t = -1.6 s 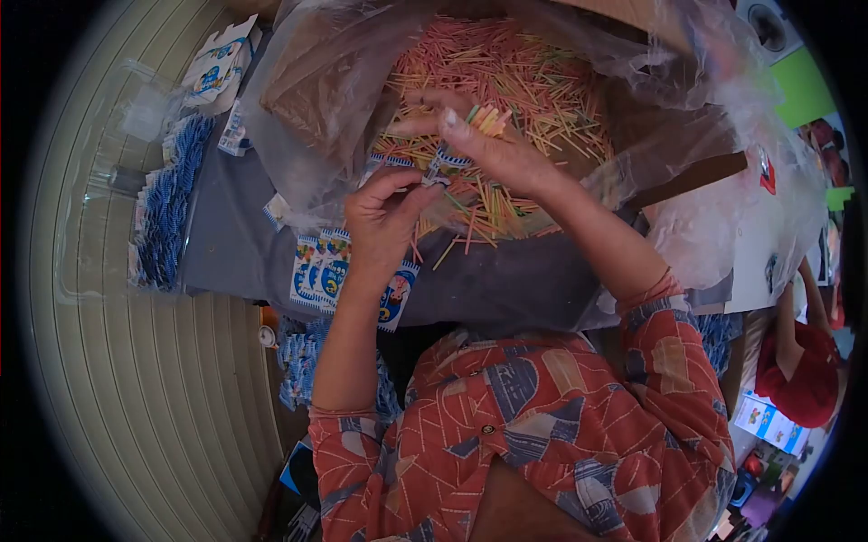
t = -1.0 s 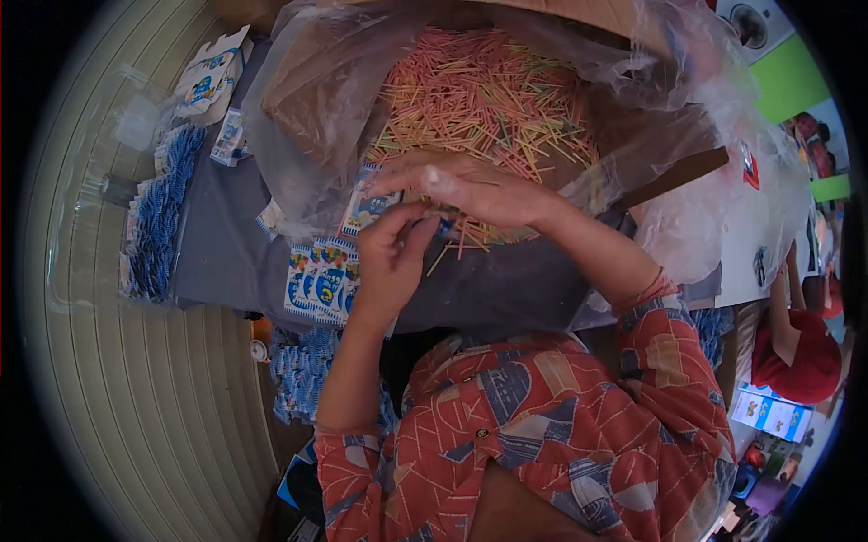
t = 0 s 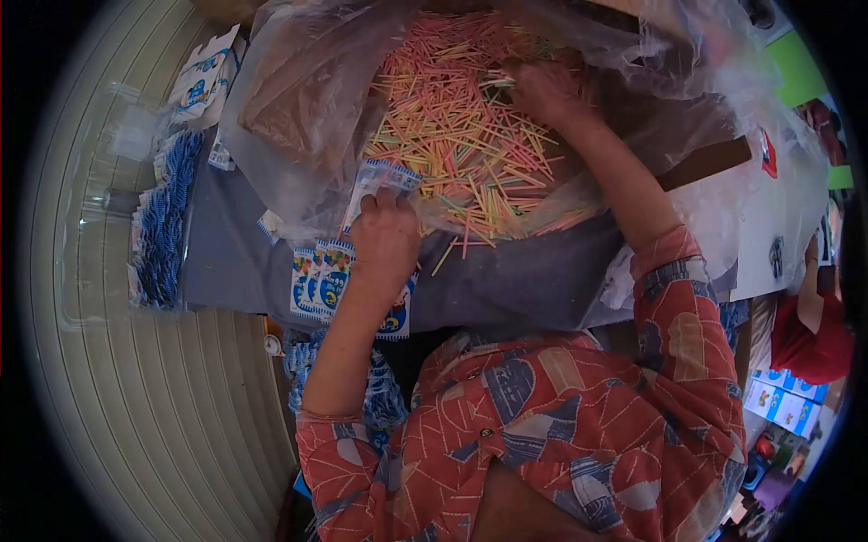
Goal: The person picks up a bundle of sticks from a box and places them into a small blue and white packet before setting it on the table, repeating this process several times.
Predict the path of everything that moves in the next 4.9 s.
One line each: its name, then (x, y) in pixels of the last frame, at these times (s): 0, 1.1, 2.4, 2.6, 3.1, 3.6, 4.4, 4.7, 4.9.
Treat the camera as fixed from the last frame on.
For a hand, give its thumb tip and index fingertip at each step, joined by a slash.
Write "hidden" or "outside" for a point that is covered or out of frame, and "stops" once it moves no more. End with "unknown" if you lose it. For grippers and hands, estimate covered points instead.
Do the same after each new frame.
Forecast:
blue and white packet: (381, 187) (406, 197) (474, 198) (471, 190) (472, 184) (449, 236) (358, 291) hidden hidden
bundle of colorful sticks: (503, 81) (536, 73) (542, 119) (529, 137) (503, 148) hidden hidden hidden hidden
left hand: (401, 220)/(394, 210) (409, 201)/(406, 196) (446, 211)/(444, 204) (448, 203)/(442, 194) (469, 194)/(462, 175) (459, 232)/(457, 216) (353, 283)/(343, 268) (369, 234)/(357, 221) (400, 212)/(386, 203)
right hand: (507, 87)/(507, 71) (512, 47)/(489, 77) (519, 97)/(465, 121) (508, 112)/(449, 134) (467, 136)/(418, 112) (463, 197)/(406, 127) (526, 116)/(518, 102) (544, 48)/(542, 28) (546, 44)/(548, 23)

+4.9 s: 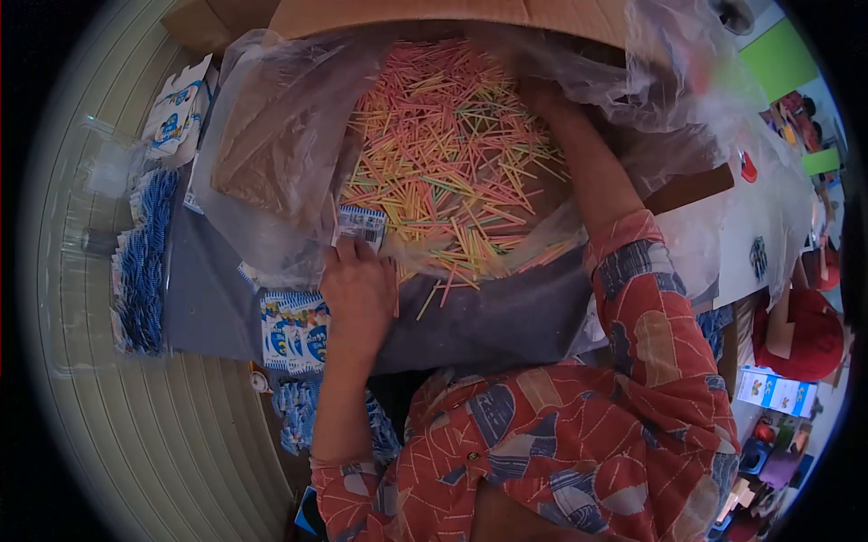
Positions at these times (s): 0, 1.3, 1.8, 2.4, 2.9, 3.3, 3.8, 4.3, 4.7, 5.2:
blue and white packet: (358, 230) (362, 238) (356, 236) (358, 240) (412, 218) (436, 211) (437, 222) (380, 346) (355, 336) (353, 341)
blue and white packet: hidden hidden hidden hidden (345, 269) (345, 269) (345, 269) (345, 269) (345, 269) (358, 241)
bundle of colorful sticks: hidden hidden (490, 80) (515, 74) (473, 142) (460, 167) hidden hidden hidden hidden
left hand: (381, 259)/(366, 251) (383, 274)/(371, 260) (366, 268)/(361, 267) (361, 273)/(356, 266) (407, 247)/(398, 239) (441, 231)/(433, 213) (447, 233)/(439, 218) (388, 355)/(383, 348) (354, 352)/(337, 342) (375, 275)/(364, 265)
right hand: (520, 70)/(522, 48) (514, 88)/(506, 73) (492, 92)/(492, 70) (486, 72)/(489, 77) (438, 116)/(385, 148) (424, 175)/(383, 179) (422, 183)/(398, 213) (449, 163)/(441, 117) (506, 75)/(498, 64) (479, 70)/(480, 58)

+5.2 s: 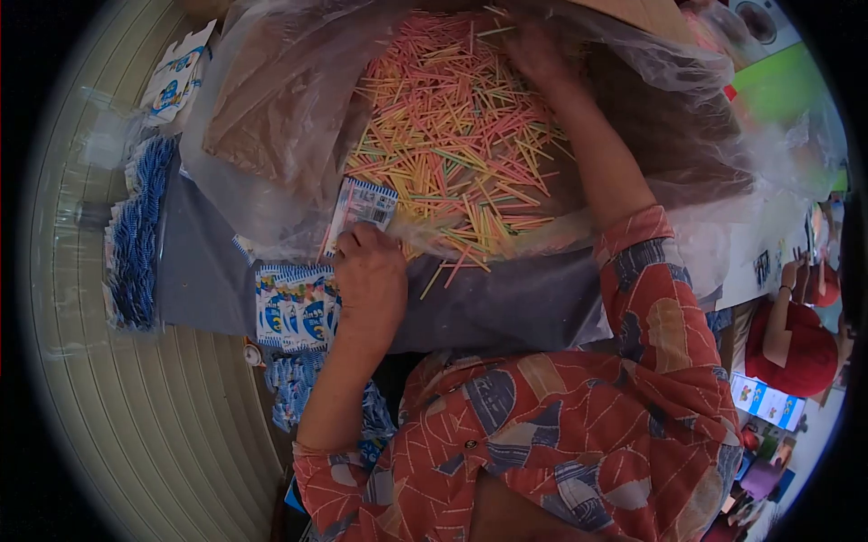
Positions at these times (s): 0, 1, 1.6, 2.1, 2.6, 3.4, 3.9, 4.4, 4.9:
blue and white packet: (364, 213) (380, 233) (437, 225) (434, 221) (432, 222) (428, 258) (422, 287) (385, 313) (378, 315)
bundle of colorful sticks: (496, 27) (539, 48) (518, 176) (482, 174) (471, 176) hidden hidden hidden hidden
left hand: (378, 250)/(367, 239) (370, 250)/(362, 240) (425, 252)/(414, 238) (427, 246)/(417, 228) (429, 248)/(419, 227) (447, 259)/(437, 239) (449, 278)/(442, 265) (393, 338)/(379, 327) (379, 234)/(356, 215)
right hand: (497, 45)/(500, 33) (509, 35)/(473, 57) (503, 134)/(395, 192) (443, 160)/(383, 200) (437, 155)/(394, 201) (409, 267)/(366, 242) (418, 298)/(388, 270) (439, 251)/(398, 215) (513, 92)/(484, 47)

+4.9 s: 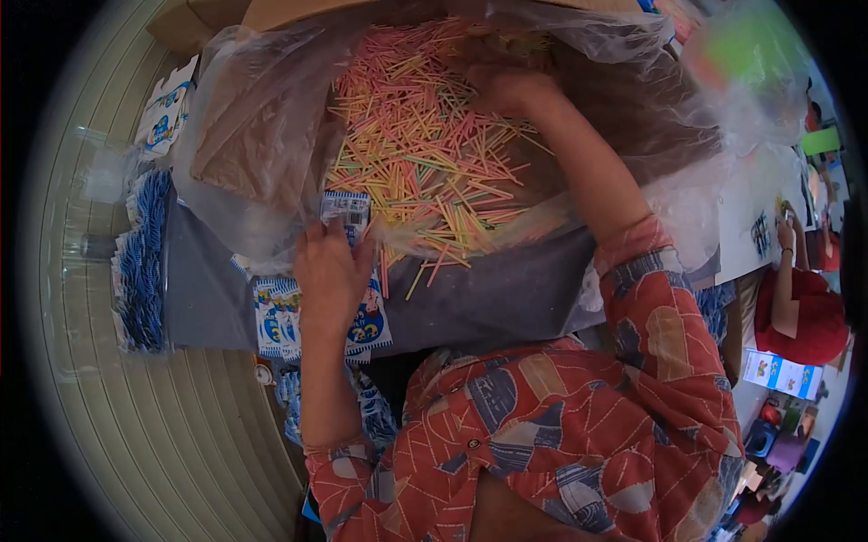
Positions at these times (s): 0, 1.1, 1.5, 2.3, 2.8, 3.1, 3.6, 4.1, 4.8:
blue and white packet: (346, 215) (349, 214) (345, 217) (369, 210) (409, 197) (405, 209) (409, 207) (414, 195) (404, 139)
bundle of colorful sticks: hidden (476, 45) (473, 50) (468, 50) (475, 88) (475, 74) (470, 127) (429, 196) hidden
left hand: (359, 241)/(337, 225) (359, 241)/(354, 234) (342, 238)/(337, 234) (363, 247)/(354, 242) (406, 235)/(396, 230) (401, 244)/(392, 237) (401, 244)/(391, 237) (415, 236)/(405, 222) (409, 165)/(404, 157)
right hand: (478, 93)/(445, 54) (457, 65)/(472, 43) (447, 59)/(447, 44) (432, 56)/(423, 52) (430, 84)/(372, 90) (434, 81)/(423, 72) (421, 117)/(353, 161) (382, 239)/(341, 213) (389, 89)/(359, 94)

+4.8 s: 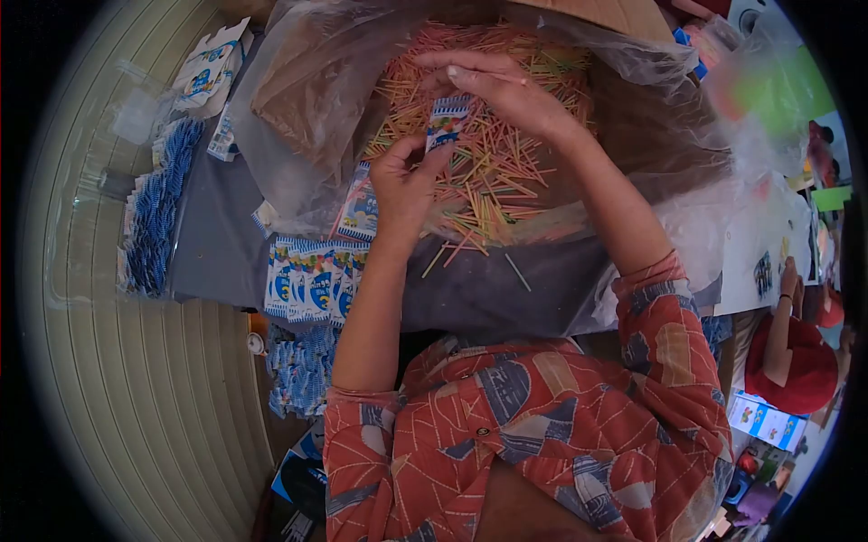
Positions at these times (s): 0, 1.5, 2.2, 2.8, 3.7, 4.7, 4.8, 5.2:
blue and white packet: (446, 125) (409, 240) (439, 315) (434, 312) (454, 325) (426, 288) (403, 285) (359, 278)
left hand: (450, 147)/(446, 140) (413, 231)/(405, 204) (417, 322)/(410, 296) (422, 321)/(417, 308) (432, 326)/(428, 311) (415, 319)/(404, 318) (395, 308)/(388, 308) (363, 292)/(345, 266)
right hand: (451, 71)/(419, 73) (426, 265)/(388, 219) (451, 319)/(420, 313) (437, 319)/(423, 319) (468, 323)/(449, 314) (437, 307)/(425, 272) (437, 310)/(423, 267) (483, 248)/(467, 226)

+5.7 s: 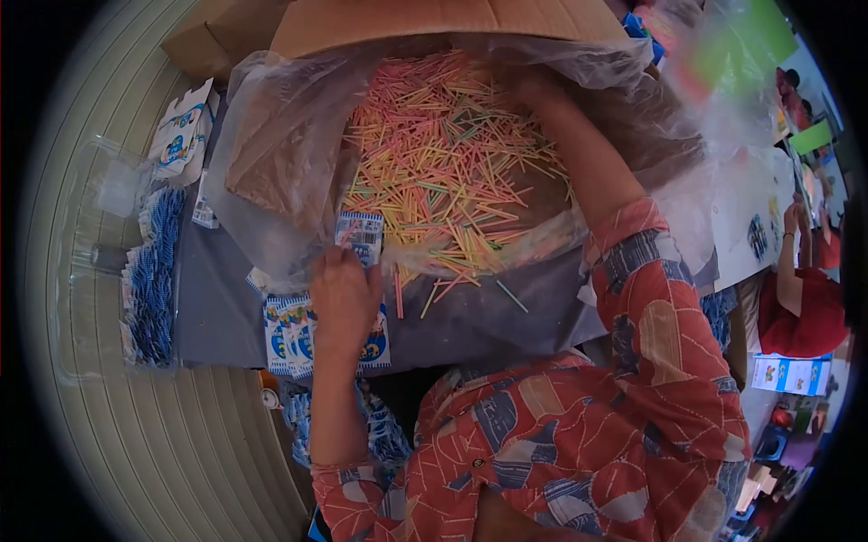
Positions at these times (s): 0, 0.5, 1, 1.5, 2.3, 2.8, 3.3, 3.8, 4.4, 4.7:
blue and white packet: (358, 237) (362, 243) (364, 246) (364, 238) (361, 241) (360, 231) (416, 235) (448, 222) (373, 332) (379, 337)
bundle of colorful sticks: hidden hidden hidden hidden hidden (474, 119) (459, 172) hidden hidden hidden
left hand: (371, 266)/(354, 262) (382, 275)/(363, 264) (372, 279)/(362, 265) (369, 273)/(359, 264) (346, 268)/(347, 269) (365, 269)/(363, 263) (407, 270)/(399, 261) (442, 261)/(438, 240) (369, 337)/(344, 313) (372, 264)/(355, 248)
right hand: (486, 73)/(493, 52) (476, 98)/(482, 76) (471, 117)/(471, 92) (488, 80)/(481, 56) (475, 58)/(470, 56) (443, 115)/(433, 126) (453, 120)/(406, 144) (440, 170)/(389, 182) (488, 60)/(499, 33) (485, 53)/(493, 29)

